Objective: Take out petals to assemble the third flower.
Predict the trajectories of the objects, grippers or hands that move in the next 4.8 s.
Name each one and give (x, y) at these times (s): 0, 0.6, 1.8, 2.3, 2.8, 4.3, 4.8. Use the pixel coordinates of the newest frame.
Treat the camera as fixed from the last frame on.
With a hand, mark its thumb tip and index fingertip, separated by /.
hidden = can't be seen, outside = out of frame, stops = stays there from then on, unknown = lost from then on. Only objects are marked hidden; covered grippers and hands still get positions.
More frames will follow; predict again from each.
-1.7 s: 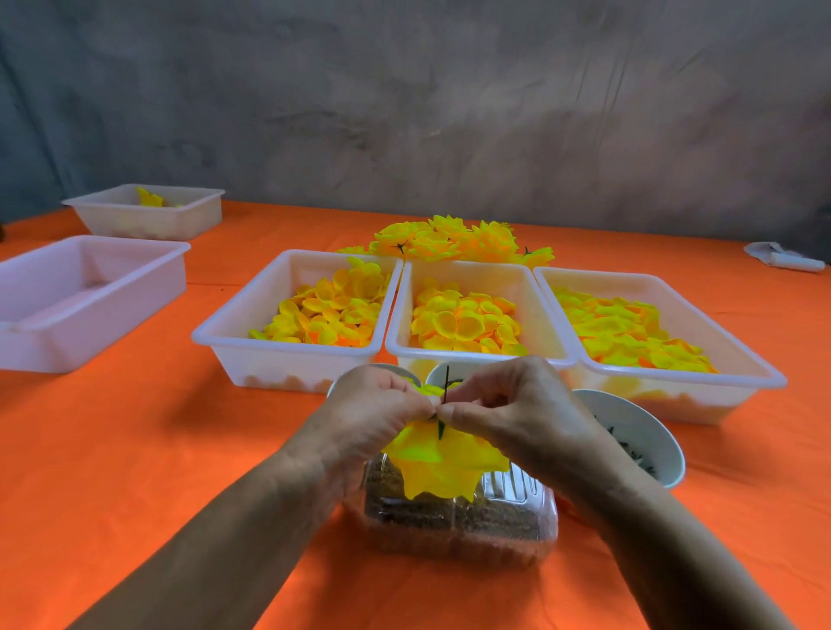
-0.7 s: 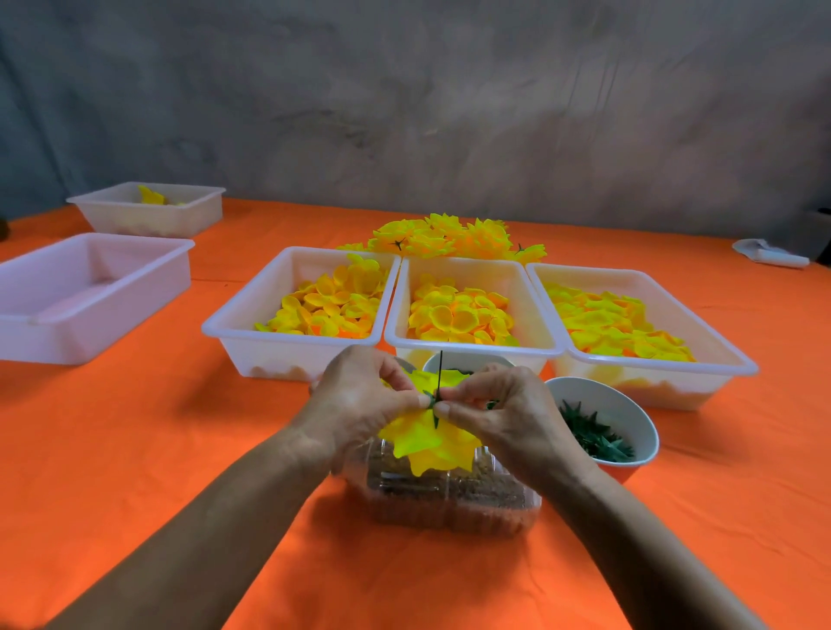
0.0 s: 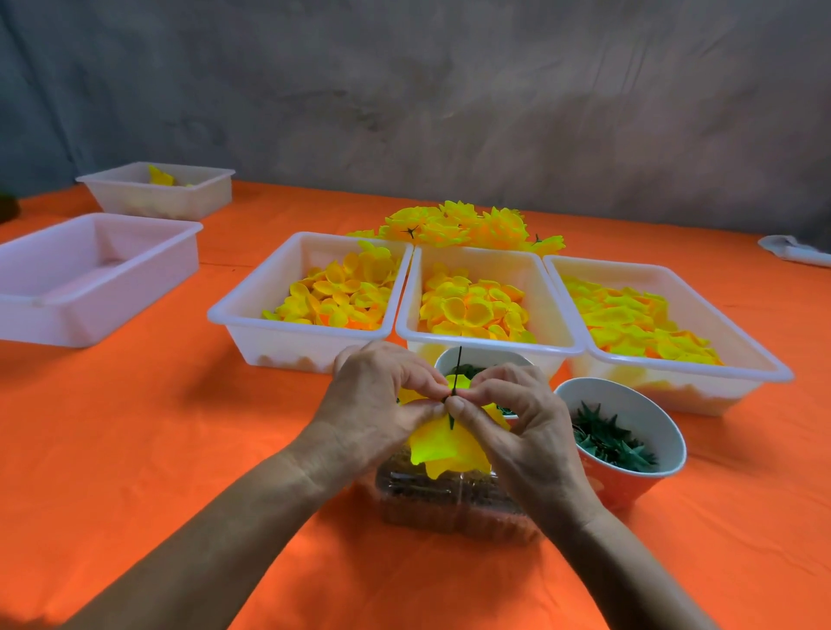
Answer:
yellow artificial rose with green calyx: (451, 431) (443, 428) (439, 417) (439, 422) (450, 430) (436, 420) (438, 421)
left hand: (452, 407)/(452, 389) (471, 379)/(463, 371) (467, 376)/(462, 380) (464, 376)/(460, 383) (465, 379)/(457, 380) stops
right hand: (442, 403)/(446, 407) (433, 393)/(448, 408) (445, 386)/(451, 410) (438, 393)/(445, 408) (428, 402)/(430, 394) (442, 387)/(453, 408) (439, 391)/(452, 409)

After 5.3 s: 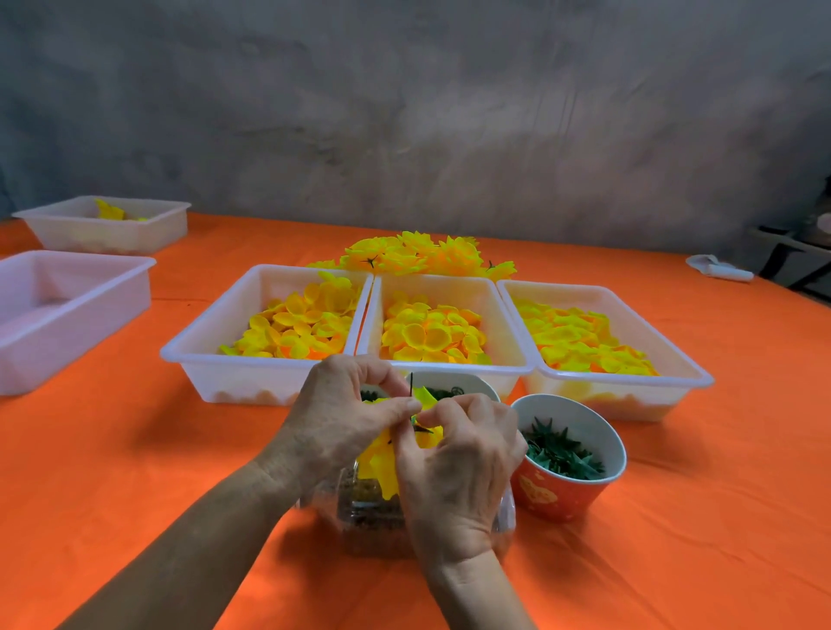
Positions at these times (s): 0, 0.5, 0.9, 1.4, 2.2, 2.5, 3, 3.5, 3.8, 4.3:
yellow artificial rose with green calyx: (396, 444) (400, 440) (394, 431) (392, 442) (391, 435) (404, 450) (405, 444) (404, 418) (405, 412) (399, 371)
left hand: (421, 402)/(410, 405) (423, 403)/(412, 406) (418, 400)/(406, 402) (426, 402)/(411, 401) (422, 399)/(409, 400) (418, 408)/(411, 401) (401, 406)/(401, 401) (382, 374)/(382, 375) (389, 365)/(389, 366) (323, 332)/(342, 327)
right hand: (397, 412)/(415, 426) (399, 420)/(411, 437) (402, 414)/(405, 434) (393, 423)/(405, 429) (397, 417)/(404, 438) (393, 423)/(399, 420) (397, 422)/(401, 419) (399, 392)/(401, 393) (398, 383)/(402, 386) (406, 340)/(409, 347)

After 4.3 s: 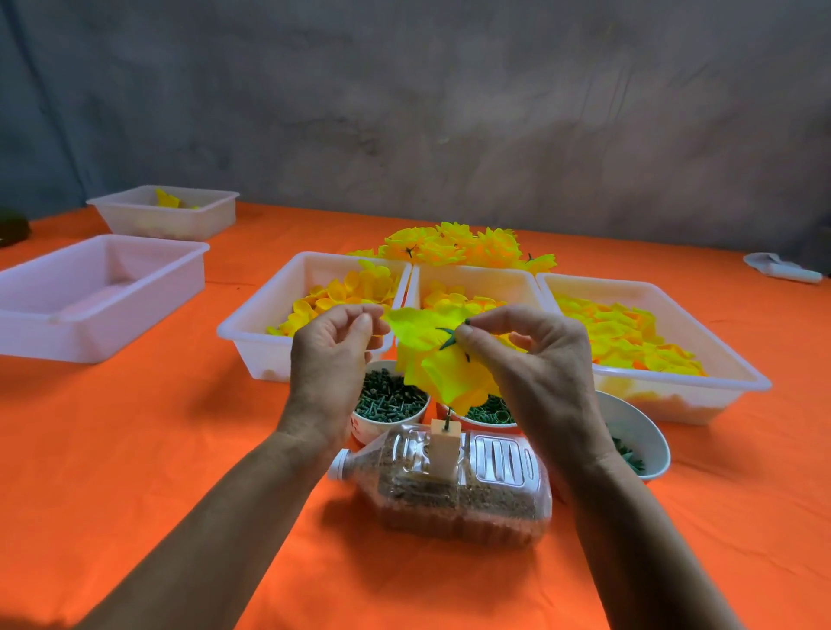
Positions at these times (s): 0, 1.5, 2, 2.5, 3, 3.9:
yellow artificial rose with green calyx: (445, 355) (484, 331) (486, 338) (503, 325) (496, 322) (493, 312)
left hand: (370, 316)/(390, 311) (478, 279)/(469, 285) (468, 299)/(460, 299) (507, 344)/(501, 314) (503, 316)/(483, 317) (501, 316)/(484, 283)
right hand: (453, 325)/(456, 332) (469, 355)/(469, 339) unknown

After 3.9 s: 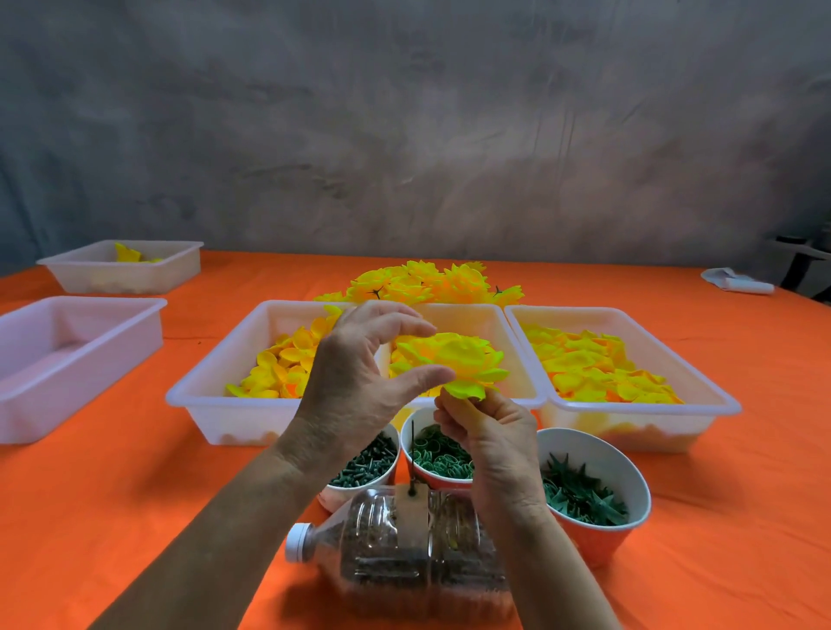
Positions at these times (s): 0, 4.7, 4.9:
yellow artificial rose with green calyx: (451, 362) (447, 381) (447, 388)
left hand: (455, 370)/(438, 334) (403, 363)/(405, 378) (402, 349)/(405, 378)
right hand: (439, 393)/(441, 390) (428, 405)/(429, 397) (426, 415)/(422, 391)

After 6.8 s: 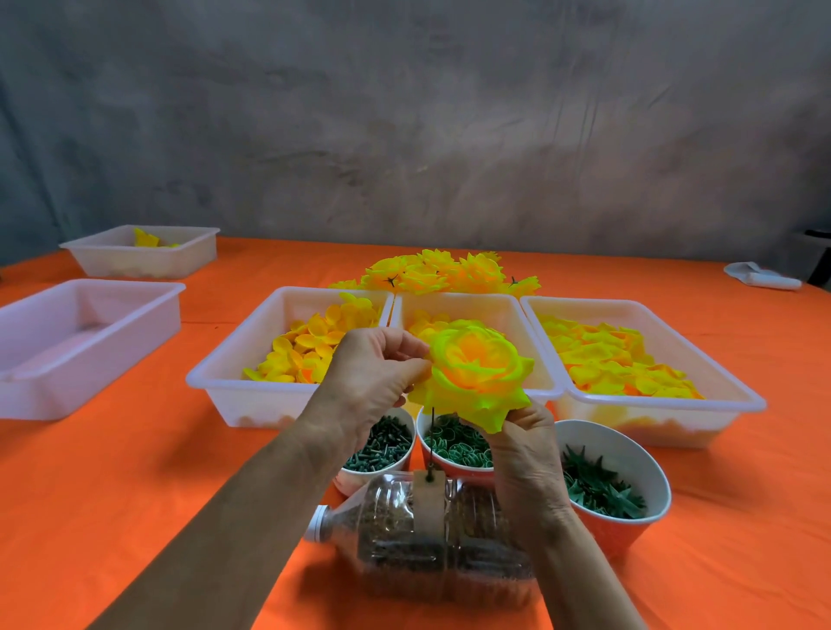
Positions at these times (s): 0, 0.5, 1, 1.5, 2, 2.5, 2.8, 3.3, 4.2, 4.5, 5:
yellow artificial rose with green calyx: (473, 372) (470, 369) (454, 372) (455, 364) (469, 362) (468, 360) (464, 368) (458, 341) (450, 308) (462, 285) (489, 245)
left hand: (427, 363)/(433, 356) (418, 355)/(431, 342) (433, 351)/(424, 350) (426, 337)/(424, 334) (410, 316)/(408, 325) (454, 327)/(429, 360) (439, 348)/(428, 356) (435, 314)/(426, 326) (425, 273)/(426, 280) (416, 261)/(422, 264) (428, 269)/(435, 272)

